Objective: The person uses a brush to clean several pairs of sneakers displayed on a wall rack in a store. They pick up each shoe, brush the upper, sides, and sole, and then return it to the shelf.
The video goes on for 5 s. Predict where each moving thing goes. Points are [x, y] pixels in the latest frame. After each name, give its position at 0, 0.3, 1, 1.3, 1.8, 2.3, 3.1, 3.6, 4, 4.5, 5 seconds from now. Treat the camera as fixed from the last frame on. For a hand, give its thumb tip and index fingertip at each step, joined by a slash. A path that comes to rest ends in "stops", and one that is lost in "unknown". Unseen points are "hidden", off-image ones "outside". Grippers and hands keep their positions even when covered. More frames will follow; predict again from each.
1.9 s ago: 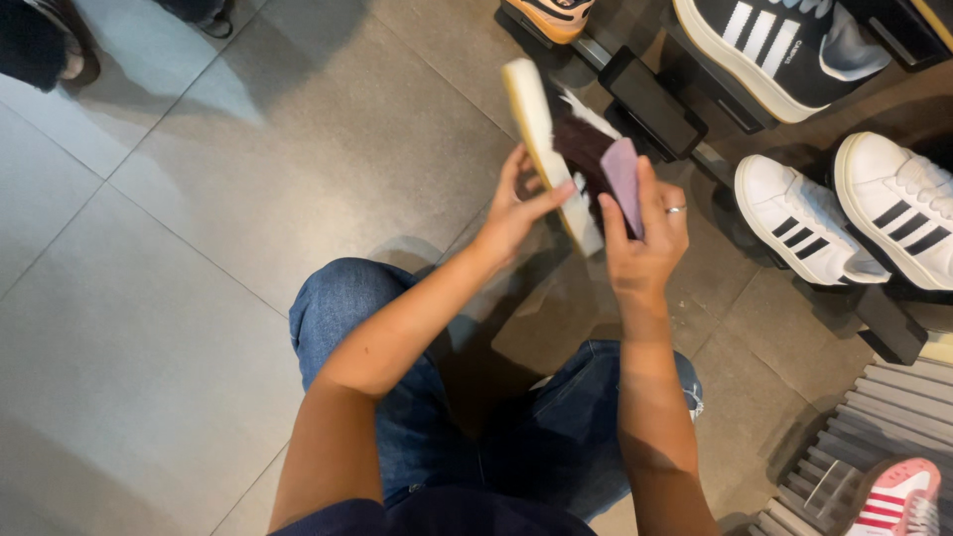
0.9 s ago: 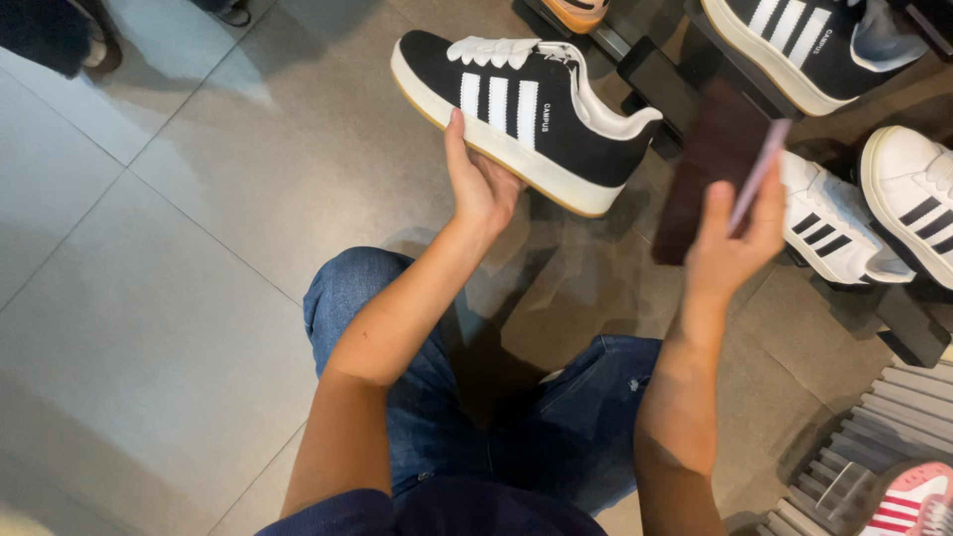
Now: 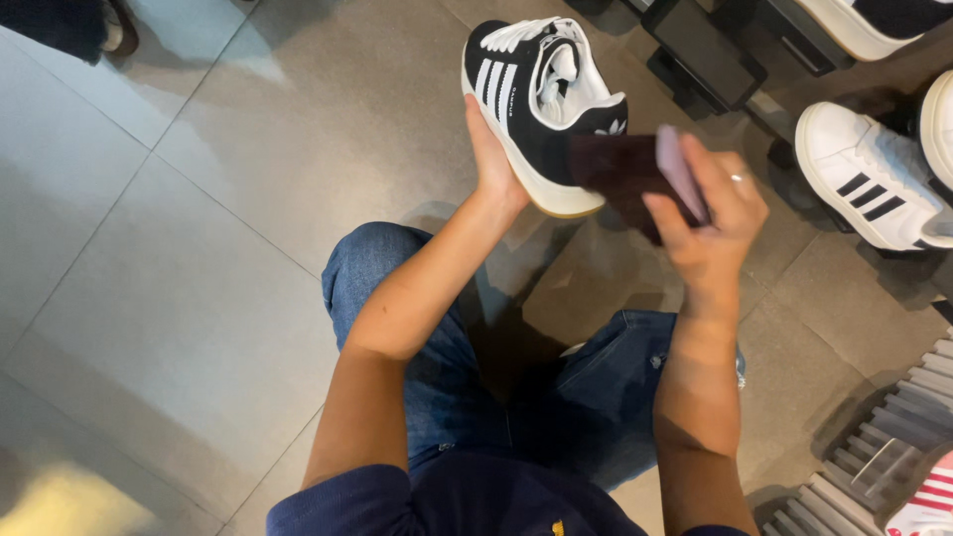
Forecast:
lilac brush with dark bristles: [648, 176] [714, 161] [670, 148] [851, 141] [833, 154] [649, 157] [653, 138] [617, 142] [585, 146] [589, 152] [661, 135]
black sneaker with white stripes: [539, 112] [539, 108] [577, 155] [609, 168] [620, 174] [602, 153] [586, 149] [564, 141] [529, 110] [518, 112] [533, 86]
left hand: [473, 98]/[518, 70] [486, 86]/[535, 67] [582, 126]/[631, 134] [564, 142]/[626, 165] [604, 185]/[608, 125] [608, 194]/[563, 119] [583, 197]/[582, 112] [570, 143]/[543, 125] [507, 102]/[520, 107] [491, 101]/[509, 100] [533, 113]/[509, 82]
right hand: [673, 191]/[718, 141] [700, 190]/[751, 132] [681, 168]/[737, 133] [838, 152]/[901, 126] [816, 168]/[867, 145] [671, 175]/[719, 130] [668, 159]/[714, 118] unknown

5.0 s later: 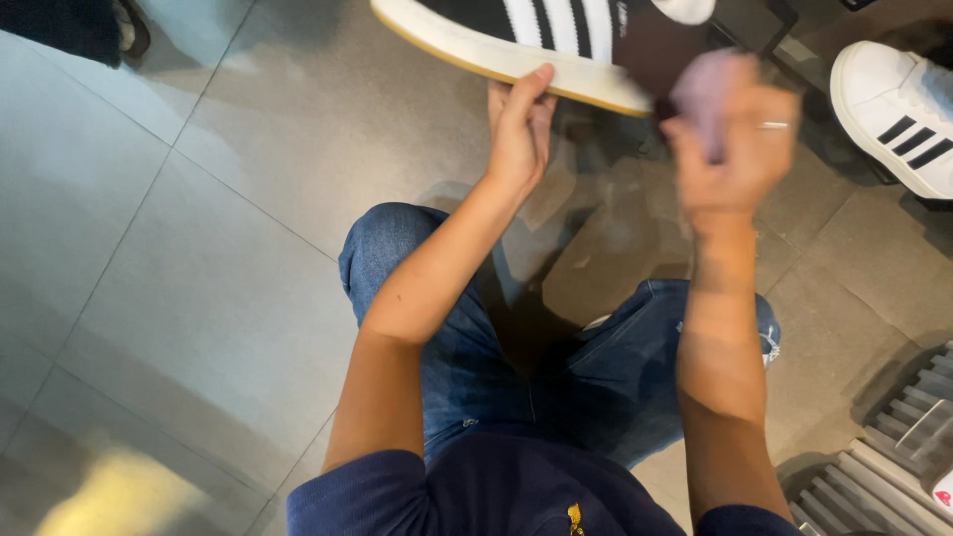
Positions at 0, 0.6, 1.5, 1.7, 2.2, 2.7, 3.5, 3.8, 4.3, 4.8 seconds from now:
lilac brush with dark bristles: [682, 82] [721, 71] [775, 83] [755, 91] [839, 98] [768, 87] [811, 120] [827, 133] outside outside
black sneaker with white stripes: [543, 42] [539, 69] [598, 125] [606, 140] [627, 155] [618, 173] [613, 153] [602, 110] [691, 56] [731, 1]
left hand: [545, 71]/[518, 41] [469, 40]/[517, 11] [563, 79]/[597, 94] [589, 105]/[625, 85] [635, 163]/[621, 120] [632, 196]/[622, 126] [624, 169]/[604, 107] [598, 88]/[558, 72] [713, 38]/[661, 47] outside
right hand: [694, 117]/[765, 73] [708, 109]/[780, 56] [760, 98]/[836, 44] [767, 117]/[820, 84] [809, 94]/[883, 51] [751, 123]/[803, 72] unknown

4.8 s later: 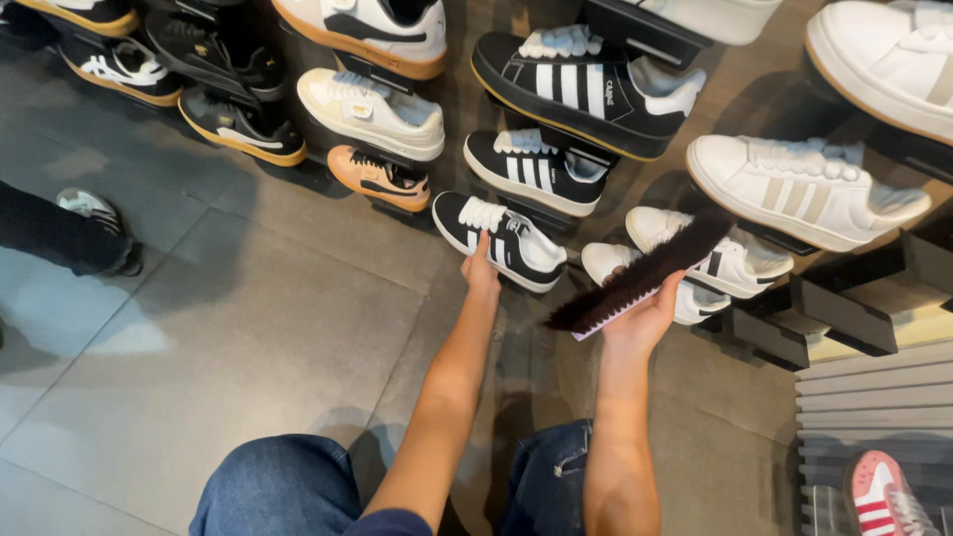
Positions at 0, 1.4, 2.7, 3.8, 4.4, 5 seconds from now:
lilac brush with dark bristles: [643, 278] [644, 279] [602, 274] [405, 267] [397, 219] [389, 208]
peach sneaker with black laces: [378, 179] [378, 179] [378, 179] [343, 173] [346, 167] [336, 173]
left hand: [487, 226]/[484, 237] [490, 227]/[468, 242] [390, 224]/[369, 226] [343, 161]/[319, 193] [340, 155]/[322, 181] [321, 175]/[328, 181]
right hand: [676, 277]/[657, 258] [670, 282]/[652, 260] [654, 270]/[633, 243] [440, 232]/[409, 215] [425, 195]/[398, 189] [428, 183]/[402, 173]

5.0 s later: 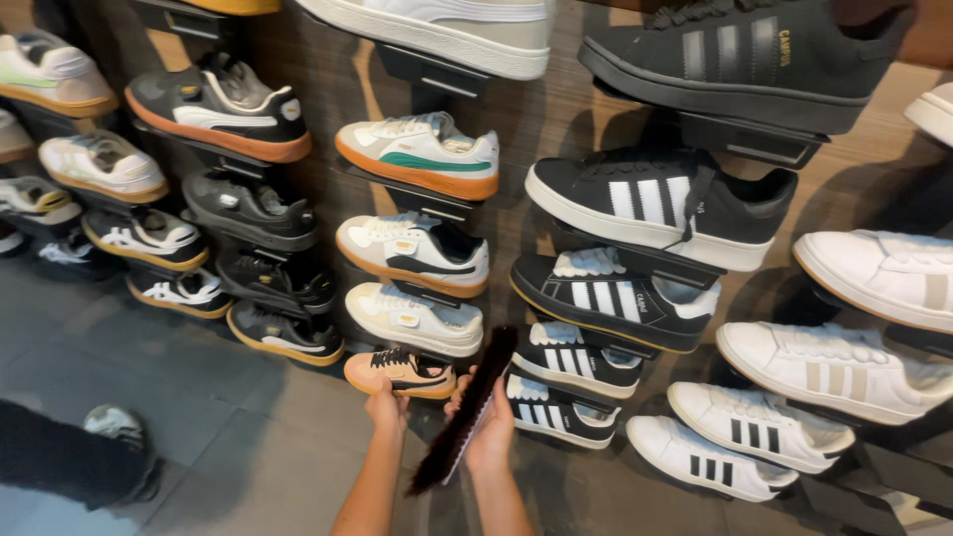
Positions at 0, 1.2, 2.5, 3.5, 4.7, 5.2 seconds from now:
lilac brush with dark bristles: [465, 414] [363, 434] [375, 422] [320, 468] [359, 439] [349, 430]
peach sneaker with black laces: [399, 374] [322, 501] [323, 500] [260, 486] [232, 493] [240, 493]
left hand: [387, 378]/[390, 381] [322, 500]/[313, 477] [309, 499]/[317, 480] [232, 490]/[260, 473] [184, 498]/[219, 476] [192, 495]/[225, 475]
right hand: [500, 386]/[473, 378] [374, 456]/[377, 417] [381, 436]/[385, 405] [332, 474]/[336, 435] [369, 462]/[388, 425] [366, 445]/[373, 423]

